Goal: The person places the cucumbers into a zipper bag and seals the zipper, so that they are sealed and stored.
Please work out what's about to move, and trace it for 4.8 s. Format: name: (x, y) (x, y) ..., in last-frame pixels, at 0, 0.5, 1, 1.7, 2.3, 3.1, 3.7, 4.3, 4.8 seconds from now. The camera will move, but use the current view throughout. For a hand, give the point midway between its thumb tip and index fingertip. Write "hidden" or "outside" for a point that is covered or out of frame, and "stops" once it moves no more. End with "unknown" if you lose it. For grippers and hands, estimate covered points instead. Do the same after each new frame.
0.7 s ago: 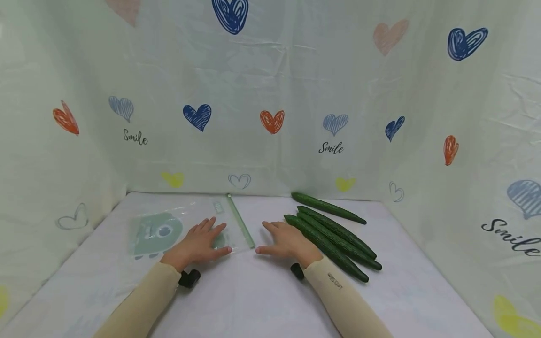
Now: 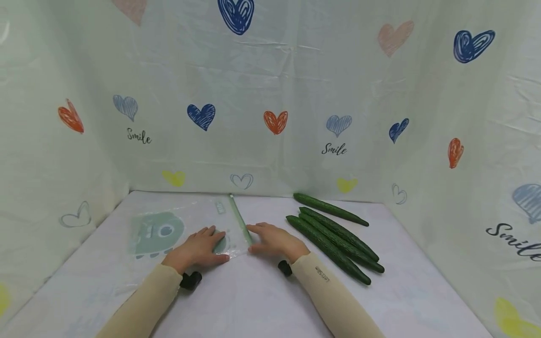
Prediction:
clear zipper bag with green print: (188, 233) (187, 234) (188, 242) (187, 258) stops
left hand: (221, 249) (221, 252) (221, 268) (227, 270) (238, 257) (235, 259) (231, 260) (234, 256) (236, 253)
right hand: (244, 240) (244, 245) (247, 266) (255, 269) (252, 258) (251, 258) (249, 255) stops

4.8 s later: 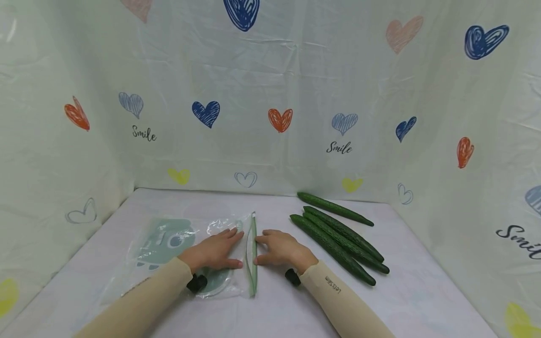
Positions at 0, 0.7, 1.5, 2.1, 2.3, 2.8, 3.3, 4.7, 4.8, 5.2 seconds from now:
left hand: (240, 251) (239, 252) (243, 250) (243, 255) (243, 255) (246, 257) (245, 253) (237, 232) (236, 230) (240, 237)

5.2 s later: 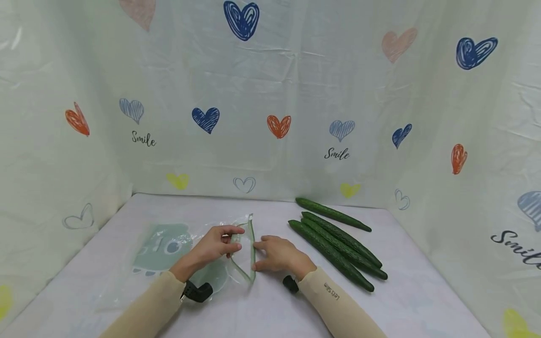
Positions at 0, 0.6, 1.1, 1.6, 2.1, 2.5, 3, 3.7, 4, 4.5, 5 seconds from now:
long green cucumber: (331, 253) (331, 253) (331, 253) (331, 253) (331, 254) (331, 254) (330, 254) (312, 253) (312, 253) (311, 245) (294, 244)
right hand: (250, 258) (249, 250) (272, 247) (310, 244) (321, 246) (321, 250) (320, 250) (305, 254) (310, 258) (310, 248) (296, 249)

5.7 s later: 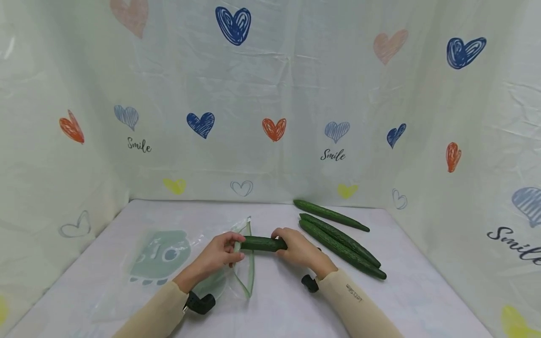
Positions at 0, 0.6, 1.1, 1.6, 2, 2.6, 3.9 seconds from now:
long green cucumber: (267, 244) (255, 244) (255, 248) (256, 247) (255, 245) (241, 242) (228, 245)

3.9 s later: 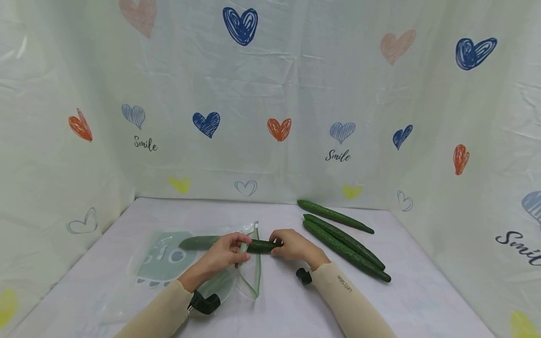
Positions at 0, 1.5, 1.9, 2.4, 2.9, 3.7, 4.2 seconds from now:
long green cucumber: (232, 244) (224, 243) (223, 243) (218, 239) (214, 236) (210, 235) (204, 237)
left hand: (247, 252) (246, 251) (246, 250) (244, 246) stops
right hand: (267, 251) (258, 249) (255, 246) (252, 238) (245, 236) (249, 233) (246, 237)

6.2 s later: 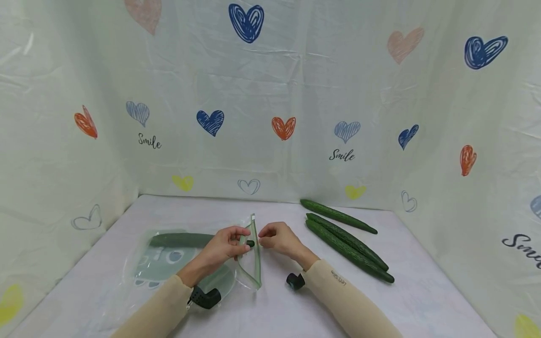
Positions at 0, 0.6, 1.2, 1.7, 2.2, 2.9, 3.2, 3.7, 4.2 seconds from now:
long green cucumber: (348, 251) (348, 251) (348, 252) (348, 252) (347, 254) (335, 253) (335, 254) (332, 249) (307, 253)
right hand: (257, 242) (290, 243) (330, 247) (338, 250) (339, 252) (327, 253) (334, 258) (330, 253) (309, 258)

